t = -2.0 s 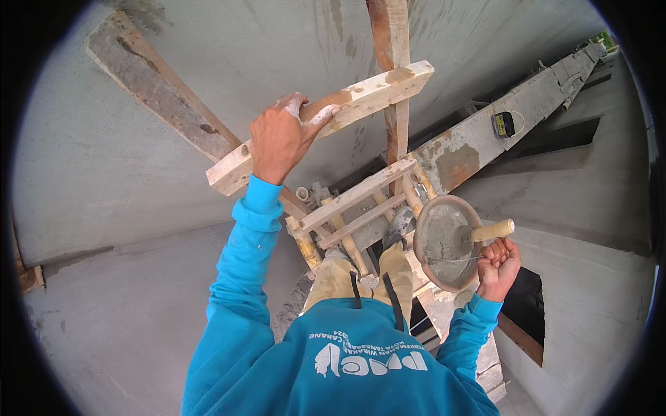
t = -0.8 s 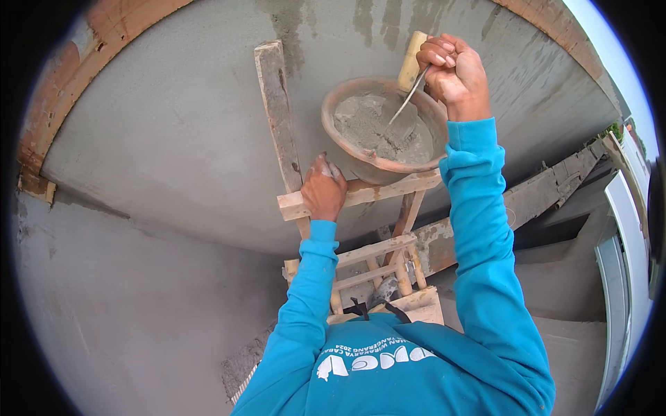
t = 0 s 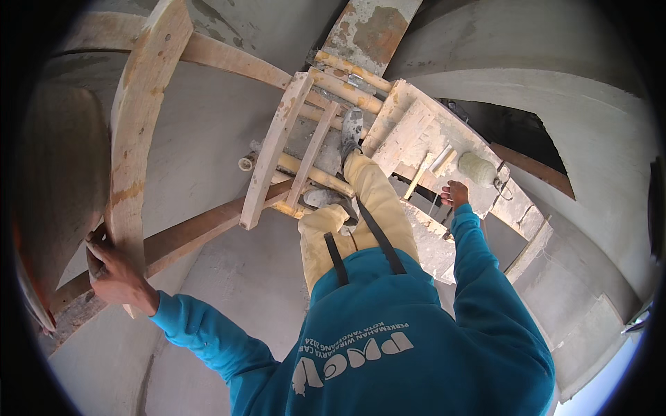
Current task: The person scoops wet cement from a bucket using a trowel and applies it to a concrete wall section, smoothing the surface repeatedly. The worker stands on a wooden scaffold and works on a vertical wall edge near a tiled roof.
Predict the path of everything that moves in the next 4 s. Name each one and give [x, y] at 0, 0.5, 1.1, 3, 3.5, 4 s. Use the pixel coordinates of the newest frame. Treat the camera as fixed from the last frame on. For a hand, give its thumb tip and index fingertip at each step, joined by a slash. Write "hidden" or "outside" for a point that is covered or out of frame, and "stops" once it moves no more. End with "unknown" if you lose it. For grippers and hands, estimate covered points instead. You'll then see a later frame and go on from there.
rectangular plastering float with wooden grip: [443, 160] [443, 160] [443, 160] [424, 180] [354, 52] hidden
left hand: [90, 234]/[95, 231] [65, 274]/[68, 283] [76, 218]/[84, 249] [70, 237]/[68, 254] [112, 193]/[117, 194] [124, 179]/[126, 180]
right hand: [449, 181]/[446, 181] [401, 193]/[401, 191] [375, 244]/[374, 244] [423, 191]/[431, 185] [383, 236]/[402, 112] unknown

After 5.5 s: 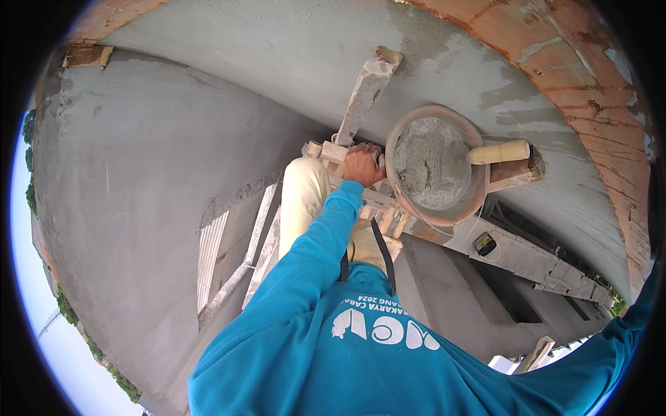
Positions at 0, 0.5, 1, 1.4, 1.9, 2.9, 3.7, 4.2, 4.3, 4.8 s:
pointed steel trowel with wooden handle: [466, 158] [466, 158] [466, 158] [466, 158] [466, 158] [466, 158] [482, 195] [489, 215] [475, 207] [435, 203]
left hand: [387, 157]/[381, 154] [393, 152]/[386, 149] [398, 175]/[392, 159] [390, 176]/[391, 160] [395, 123]/[402, 99] unknown

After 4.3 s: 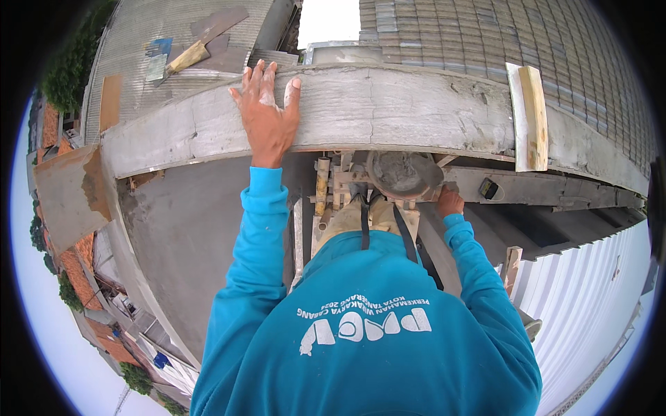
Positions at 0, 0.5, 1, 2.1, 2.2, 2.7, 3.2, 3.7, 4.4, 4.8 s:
pointed steel trowel with wooden handle: [432, 177] [408, 185] [399, 184] [408, 134] [314, 89] [145, 119] [179, 77] [230, 30] [150, 123] [199, 99]
right hand: [441, 201]/[446, 192] [411, 211]/[420, 200] [404, 207]/[410, 195] [478, 204]/[476, 176] [417, 154]/[410, 120] [186, 76]/[169, 77] [205, 54]/[195, 56] [264, 10]/[251, 10] [164, 105]/[176, 86] [225, 71]/[215, 56]

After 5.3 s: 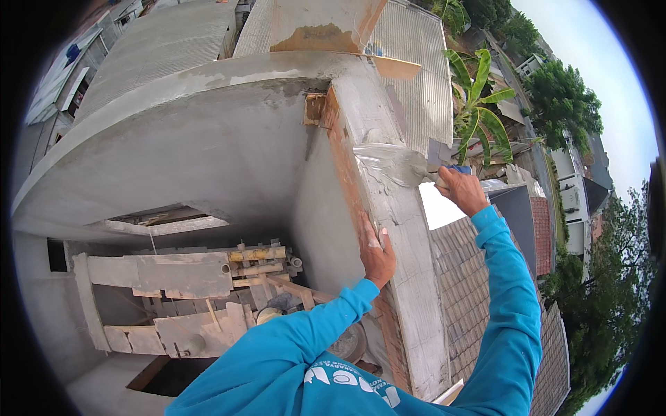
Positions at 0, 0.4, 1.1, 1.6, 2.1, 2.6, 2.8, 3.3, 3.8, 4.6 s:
pointed steel trowel with wooden handle: [405, 167] [389, 104] [414, 202] [372, 156] [383, 155] [426, 179] [458, 206] [413, 393] [347, 372] [337, 358]
right hand: [437, 186]/[446, 177] [416, 121]/[421, 111] [447, 231]/[449, 223] [386, 191]/[400, 184] [402, 182]/[413, 169] [441, 211]/[451, 203] [465, 246]/[476, 240] outside [336, 388]/[343, 386] [310, 364]/[315, 366]

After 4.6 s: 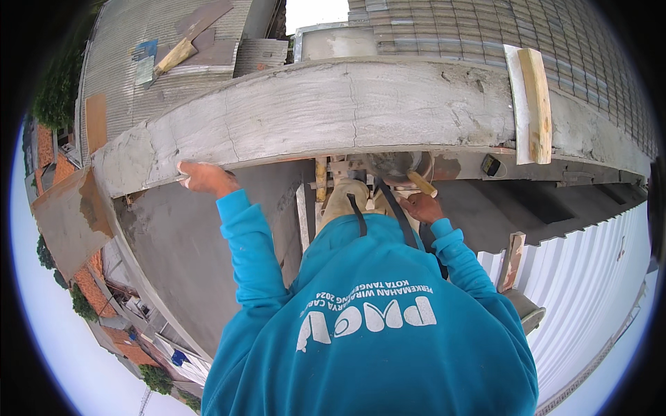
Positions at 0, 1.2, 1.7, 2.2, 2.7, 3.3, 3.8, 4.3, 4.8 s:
left hand: [179, 162]/[181, 167] [178, 160]/[180, 168] [186, 155]/[187, 171] [198, 136]/[193, 160] [200, 134]/[195, 158] [197, 140]/[195, 160] [197, 141]/[193, 161] unknown
right hand: [401, 205]/[410, 196] [360, 236]/[348, 223] [385, 231]/[380, 226] [391, 204]/[385, 201] [400, 209]/[394, 206] [411, 216]/[407, 212] [413, 221]/[405, 211] [415, 227]/[409, 216] [409, 235]/[395, 219]

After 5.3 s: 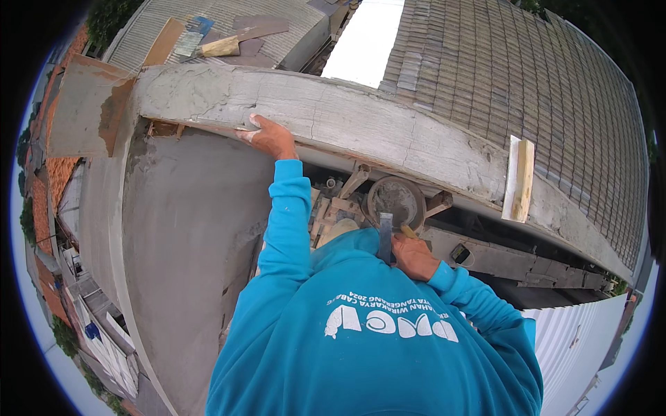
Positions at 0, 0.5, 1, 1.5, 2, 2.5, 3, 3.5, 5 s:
pointed steel trowel with wooden handle: [401, 222] [401, 223] [414, 222] [407, 222] [404, 226] [394, 227] [398, 228] [409, 230] [364, 121]
right hand: [391, 262]/[392, 243] [406, 236]/[416, 233] [403, 241]/[408, 233] [402, 231]/[404, 222] [407, 246]/[414, 234] [396, 239]/[402, 232] [411, 252]/[412, 247] [417, 261]/[420, 252] [396, 182]/[393, 149]

